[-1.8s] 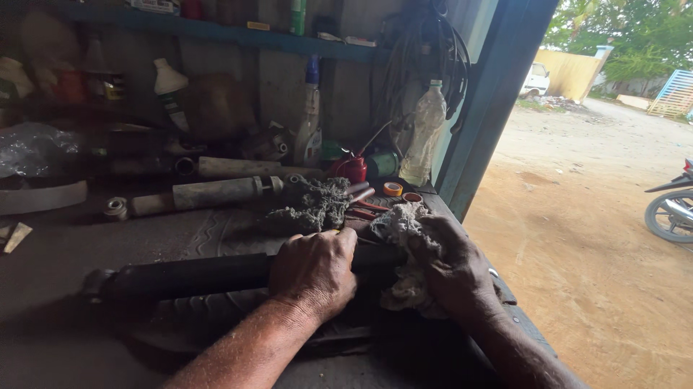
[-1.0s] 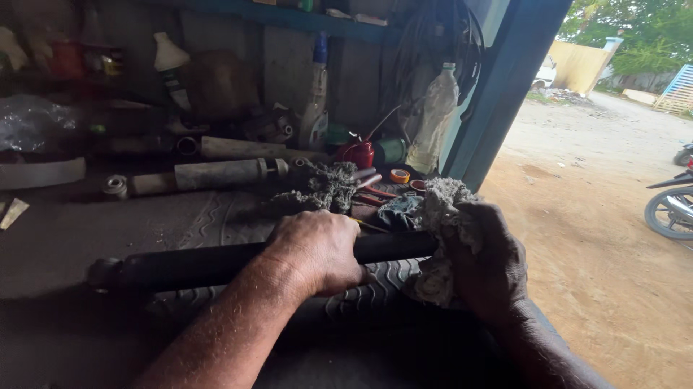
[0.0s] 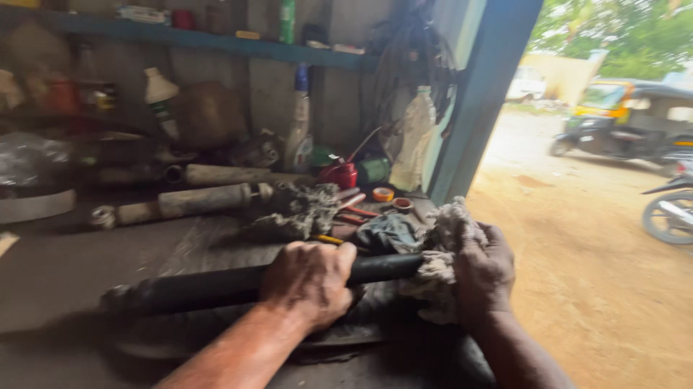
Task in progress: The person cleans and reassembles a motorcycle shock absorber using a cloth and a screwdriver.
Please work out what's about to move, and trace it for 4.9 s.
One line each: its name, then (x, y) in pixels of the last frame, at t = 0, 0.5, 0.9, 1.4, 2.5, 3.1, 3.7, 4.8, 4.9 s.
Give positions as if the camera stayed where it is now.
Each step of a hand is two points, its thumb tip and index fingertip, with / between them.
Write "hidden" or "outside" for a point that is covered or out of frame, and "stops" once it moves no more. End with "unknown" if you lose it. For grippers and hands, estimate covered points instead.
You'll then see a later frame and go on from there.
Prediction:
black shock absorber: (273, 282) (246, 305) (245, 307) (264, 288) (258, 285) (262, 67) (282, 130) (242, 157) (244, 159)
off-white cleaning rag: (445, 257) (385, 263) (331, 282) (407, 276) (406, 256) (441, 251) (418, 251) (339, 304) (353, 239)
left hand: (340, 283)/(340, 270) (351, 322)/(327, 274) (332, 319)/(311, 281) (335, 259)/(317, 263) (359, 313)/(341, 279) outside (261, 67)/(299, 103) (219, 101)/(252, 132) (209, 98)/(249, 128)
right hand: (465, 228)/(459, 226) (411, 266)/(410, 235) (341, 301)/(343, 276) (435, 297)/(423, 274) (429, 242)/(409, 242) (456, 226)/(449, 234) (419, 230)/(425, 230) (410, 290)/(377, 262) (372, 256)/(358, 221)

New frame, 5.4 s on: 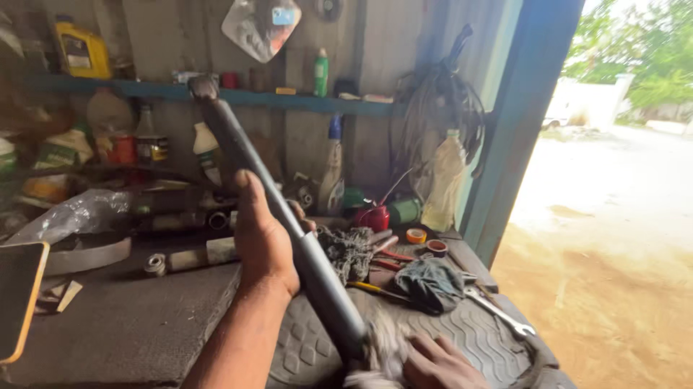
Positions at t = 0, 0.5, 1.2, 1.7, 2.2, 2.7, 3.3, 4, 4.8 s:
black shock absorber: (290, 227) (289, 214) (281, 229) (276, 233) (269, 225) (274, 232) stops
off-white cleaning rag: (381, 351) (320, 260) (327, 246) (198, 263) stops
green-handled screwdriver with yellow shaft: (360, 285) (360, 285) (360, 285) (360, 285) (360, 285) (354, 291) (498, 343) (485, 383) (495, 365)
left hand: (240, 175)/(281, 187) (240, 169)/(289, 168) (238, 169)/(250, 175) (231, 173)/(241, 174) (230, 166)/(244, 172) (229, 174)/(243, 181) stops
right hand: (401, 363)/(395, 339) (367, 266)/(358, 241) (375, 238)/(373, 232) (481, 270)/(473, 258) (394, 301)/(407, 296) (382, 317)/(384, 312) (419, 334)/(418, 326) (399, 357)/(403, 351) (405, 349)/(405, 356)

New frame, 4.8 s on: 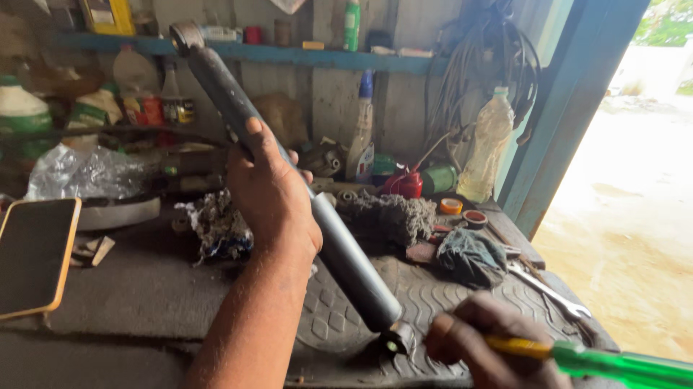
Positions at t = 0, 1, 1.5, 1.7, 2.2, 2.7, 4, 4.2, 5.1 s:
black shock absorber: (301, 192) (304, 193) (307, 195) (307, 195) (313, 198) (309, 203) (309, 250) (311, 246) (315, 246)
green-handled screwdriver with yellow shaft: (547, 351) (543, 372) (547, 359) (549, 357) (557, 355) (560, 358) (545, 323) (538, 317) (560, 297)
left hand: (253, 118)/(273, 133) (254, 119)/(276, 134) (260, 124)/(275, 139) (260, 124)/(280, 146) (273, 118)/(274, 141) (233, 129)/(273, 139) (268, 187)/(280, 200) (272, 185)/(285, 200) (292, 193)/(286, 205)
right hand: (441, 327)/(440, 333) (441, 336)/(444, 336) (445, 329)/(443, 336) (442, 328)/(443, 333) (441, 338)/(443, 328) (453, 332)/(452, 320) (451, 318)/(457, 314) (445, 323)/(455, 320) (473, 299)/(479, 298)

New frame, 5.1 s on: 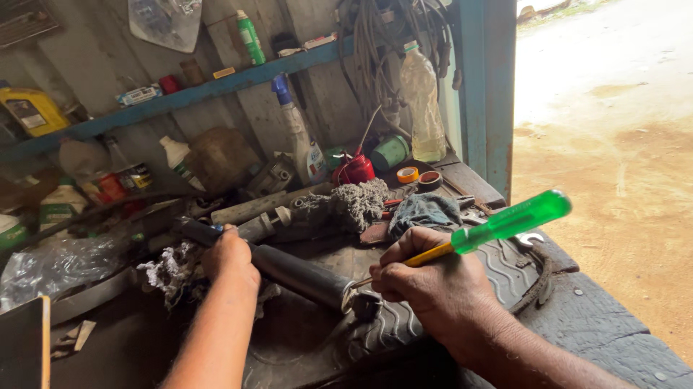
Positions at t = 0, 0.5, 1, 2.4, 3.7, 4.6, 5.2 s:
black shock absorber: (273, 264) (275, 264) (276, 264) (284, 258) (289, 258) stops
left hand: (231, 224)/(233, 235) (232, 221)/(232, 238) (234, 221)/(231, 237) (276, 226)/(228, 226) (283, 230)/(249, 230) (292, 226)/(235, 231) (294, 228)/(236, 232)

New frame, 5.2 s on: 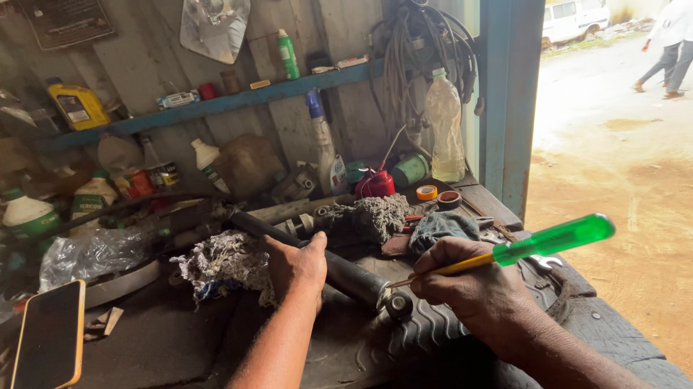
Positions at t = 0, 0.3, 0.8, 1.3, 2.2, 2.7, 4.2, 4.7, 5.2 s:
green-handled screwdriver with yellow shaft: (493, 256) (488, 264) (471, 270) (476, 270) (477, 268) (478, 267) (487, 247) (481, 258) (480, 253)
left hand: (323, 235)/(266, 235) (323, 236)/(265, 237) (324, 236)/(266, 236) (325, 234)/(268, 234) (325, 236)/(270, 234) (323, 236)/(265, 236) (322, 231)/(288, 238) (321, 233)/(289, 241) (319, 232)/(283, 237)
right hand: (413, 283)/(416, 284) (405, 295)/(412, 291) (404, 303)/(407, 292) (400, 292)/(413, 287) (398, 298)/(409, 292) (400, 294)/(409, 288) (402, 280)/(413, 283) (408, 286)/(410, 284) (398, 287)/(409, 290)

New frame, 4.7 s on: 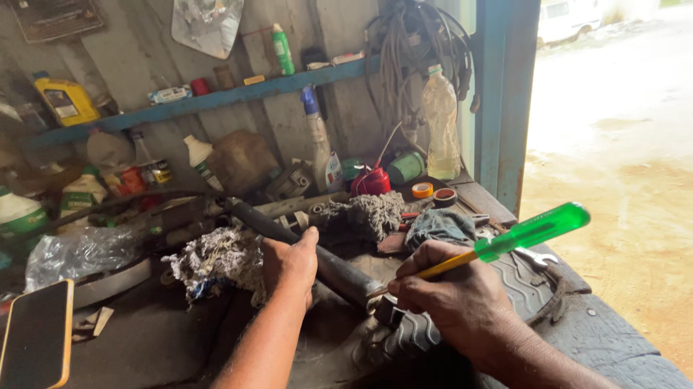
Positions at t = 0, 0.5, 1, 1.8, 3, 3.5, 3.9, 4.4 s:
black shock absorber: (313, 256) (313, 258) (313, 258) (311, 258) (320, 250) (321, 247) stops
left hand: (316, 229)/(283, 238) (314, 229)/(278, 234) (314, 231)/(278, 242) (313, 230)/(278, 239) (322, 238)/(292, 222) (329, 229)/(307, 220) (332, 228)/(309, 221) (335, 226)/(311, 220)
right hand: (403, 282)/(405, 280) (393, 283)/(404, 285) (393, 290)/(402, 285) (390, 290)/(399, 284) (403, 275)/(416, 274) (395, 275)/(405, 274) (395, 283)/(405, 279) (397, 277)/(412, 275)

